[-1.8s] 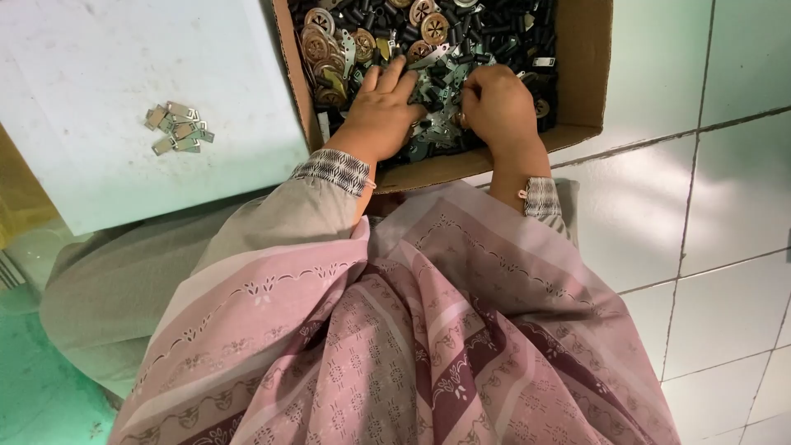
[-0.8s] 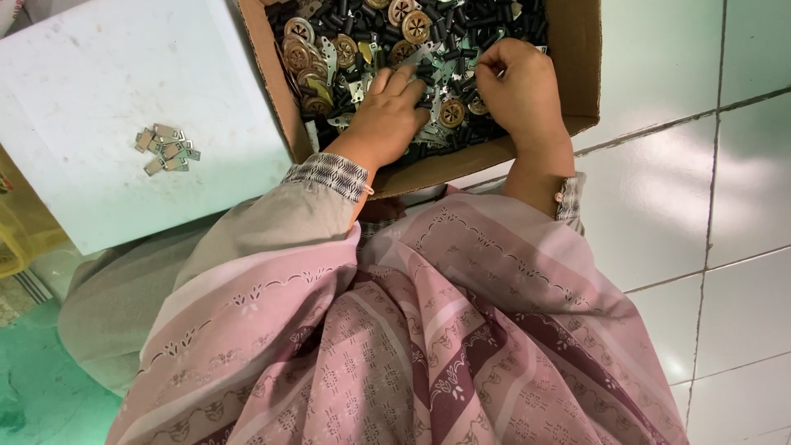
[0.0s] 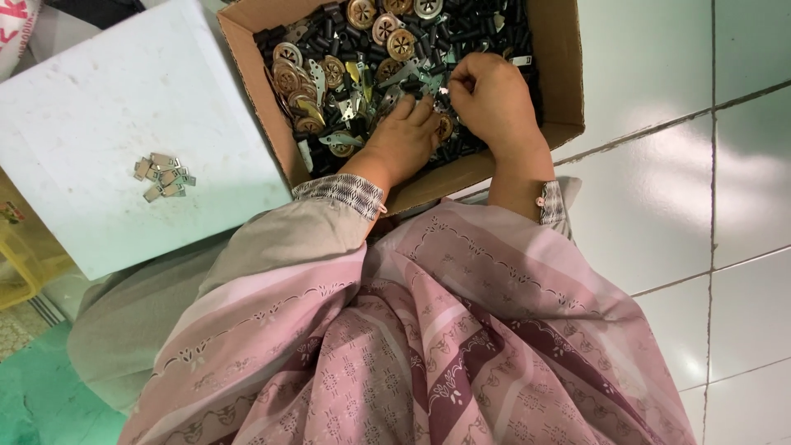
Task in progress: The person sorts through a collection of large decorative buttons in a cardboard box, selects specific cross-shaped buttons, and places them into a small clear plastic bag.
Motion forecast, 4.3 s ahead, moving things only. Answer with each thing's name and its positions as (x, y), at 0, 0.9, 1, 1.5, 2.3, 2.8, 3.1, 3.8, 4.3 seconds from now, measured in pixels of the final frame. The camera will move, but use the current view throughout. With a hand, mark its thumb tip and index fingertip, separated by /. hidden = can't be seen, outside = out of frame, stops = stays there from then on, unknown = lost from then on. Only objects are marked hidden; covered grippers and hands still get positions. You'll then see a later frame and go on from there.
small rectangular metal button: (445, 89) (455, 101) (465, 95) (448, 131) (196, 160) (199, 172) hidden hidden hidden
left hand: (422, 149)/(430, 138) (448, 142)/(446, 142) (457, 134)/(449, 136) (407, 187)/(406, 180) (170, 183)/(167, 175) (170, 181)/(166, 175) (211, 209)/(209, 218) (301, 332)/(272, 269) (304, 318)/(280, 248)
right hand: (460, 85)/(456, 90) (471, 100)/(467, 96) (481, 94)/(478, 90) (460, 129)/(460, 122) (207, 157)/(203, 153) (219, 172)/(207, 166) (241, 195)/(234, 192) (286, 289)/(270, 254) (290, 280)/(275, 241)

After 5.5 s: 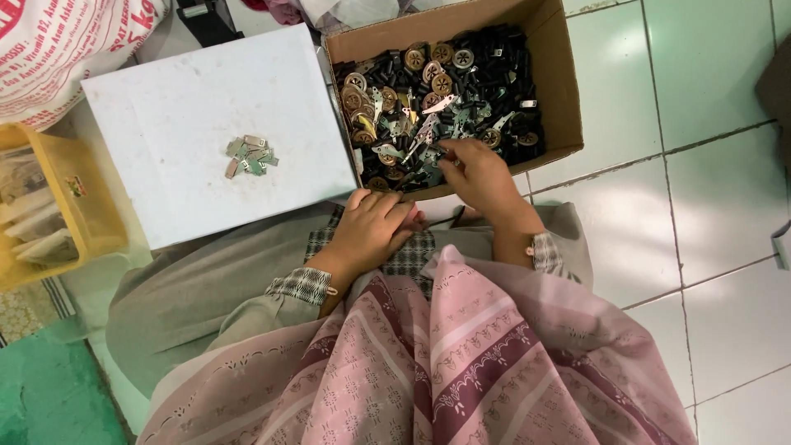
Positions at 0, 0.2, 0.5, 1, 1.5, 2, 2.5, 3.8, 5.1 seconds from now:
left hand: (415, 230)/(411, 205) (426, 206)/(416, 196) (427, 194)/(418, 182) (421, 177)/(420, 145) (407, 177)/(408, 175) (416, 180)/(408, 169) (412, 179)/(408, 187) (422, 201)/(407, 198) (415, 198)/(404, 189)
right hand: (443, 165)/(440, 142) (437, 136)/(432, 127) (434, 133)/(427, 126) (453, 167)/(450, 161) (461, 166)/(457, 161) (436, 175)/(428, 168) (438, 174)/(431, 169) (438, 142)/(443, 137) (458, 141)/(459, 131)

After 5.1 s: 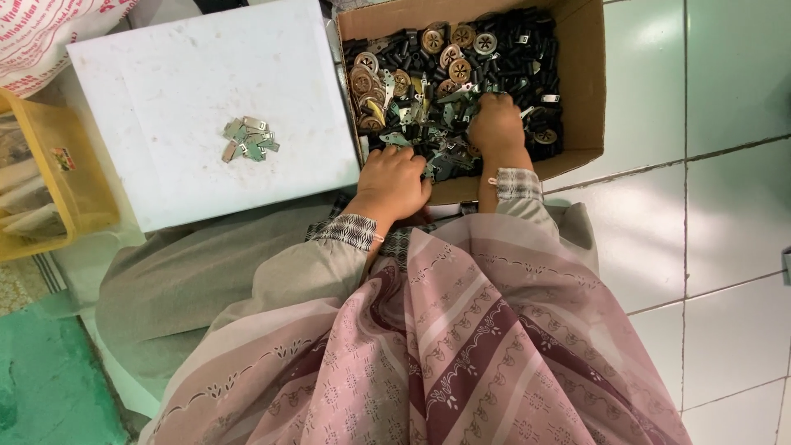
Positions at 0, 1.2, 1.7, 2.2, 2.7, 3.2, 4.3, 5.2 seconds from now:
left hand: (430, 180)/(417, 169) (432, 177)/(418, 172) (436, 180)/(422, 171) (437, 180)/(423, 169) (437, 183)/(427, 168) (437, 189)/(427, 174) (435, 140)/(432, 140) (427, 127)/(442, 131)
right hand: (481, 118)/(483, 106) (490, 116)/(489, 87) (496, 107)/(491, 90) (483, 109)/(475, 101) (477, 112)/(465, 106) (489, 111)/(482, 102) (473, 125)/(475, 126) (516, 130)/(515, 132)

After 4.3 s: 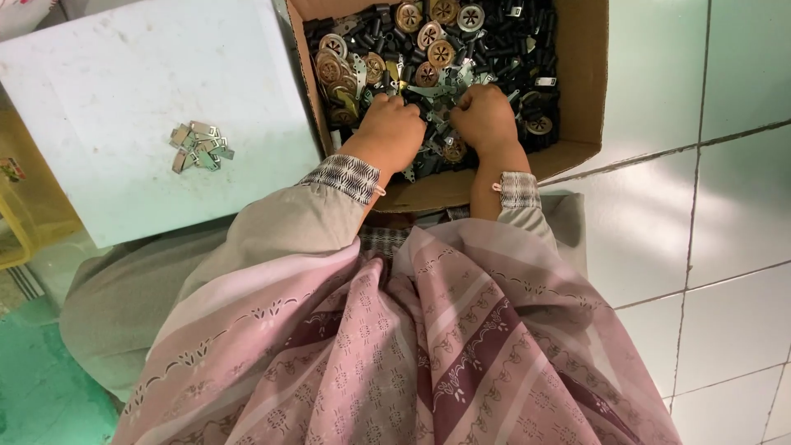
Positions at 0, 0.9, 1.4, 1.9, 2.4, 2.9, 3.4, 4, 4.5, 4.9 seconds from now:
small rectangular metal button: hidden (506, 108) (491, 117) (478, 120) (410, 138) (301, 219) (237, 237) (197, 160) (149, 134) (158, 118)
small rectangular metal button: hidden hidden hidden (440, 124) (412, 152) (290, 214) (231, 238) (191, 176) (157, 125) (123, 126)
left hand: (416, 130)/(413, 130) (405, 118)/(423, 121) (435, 122)/(438, 115) (434, 134)/(436, 122) (405, 158)/(407, 153) (292, 227)/(292, 223) (223, 249)/(232, 229) (187, 166)/(187, 156) (154, 132)/(165, 133) (113, 133)/(113, 120)
right hand: (459, 112)/(462, 112) (498, 128)/(497, 131) (504, 122)/(505, 122) (493, 129)/(485, 112) (430, 150)/(423, 138) (310, 225)/(297, 200) (244, 235)/(241, 224) (204, 166)/(204, 156) (159, 146)/(143, 123) (169, 117)/(148, 105)

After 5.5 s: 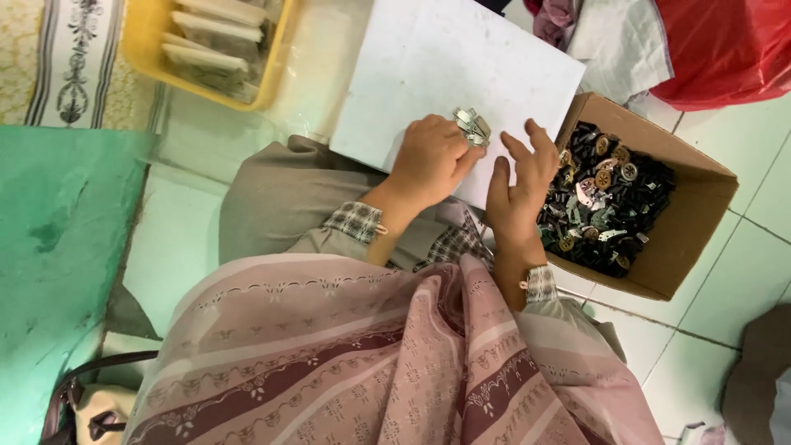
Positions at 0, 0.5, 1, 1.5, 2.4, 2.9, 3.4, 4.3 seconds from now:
small clear plastic bag: hidden hidden hidden hidden hidden hidden (318, 126) (418, 218)
left hand: (478, 146)/(457, 162) (470, 272)/(485, 227) (364, 162)/(368, 156) (239, 84)/(240, 61) (232, 89)/(237, 74) (235, 91)/(243, 78) (325, 119)/(323, 88) (322, 157)/(321, 153)
right hand: (507, 155)/(502, 137) (426, 306)/(435, 225) (417, 197)/(415, 189) (344, 142)/(327, 140) (311, 135)/(306, 126) (319, 104)/(317, 103) (337, 101)/(330, 89) (486, 259)/(497, 262)

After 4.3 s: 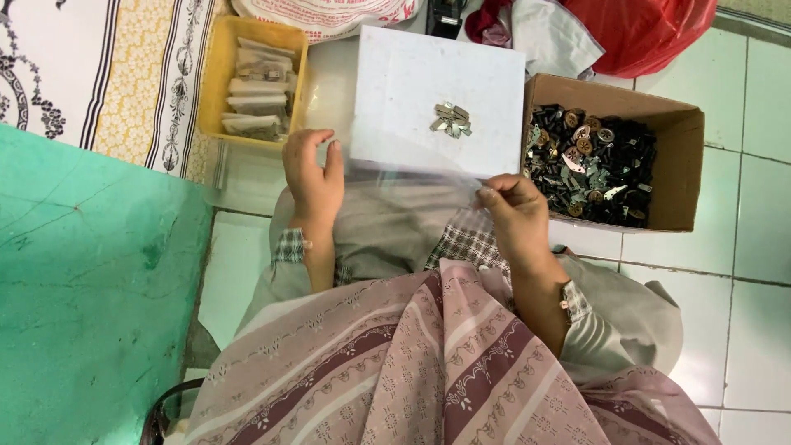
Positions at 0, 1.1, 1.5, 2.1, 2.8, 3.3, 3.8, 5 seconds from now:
small clear plastic bag: (414, 171) (459, 216) (443, 215) (451, 207) (450, 216) (447, 209) (438, 192) (422, 184)
left hand: (333, 140)/(332, 134) (466, 264)/(476, 249) (448, 256)/(447, 254) (462, 263)/(457, 253) (447, 260)/(443, 247) (436, 247)/(436, 237) (454, 236)/(460, 235) (395, 194)/(419, 175)
right hand: (477, 189)/(485, 188) (458, 258)/(463, 247) (455, 267)/(457, 246) (462, 248)/(467, 237) (463, 253)/(464, 242) (469, 261)/(459, 253) (457, 248)/(455, 220) (472, 117)/(471, 114)

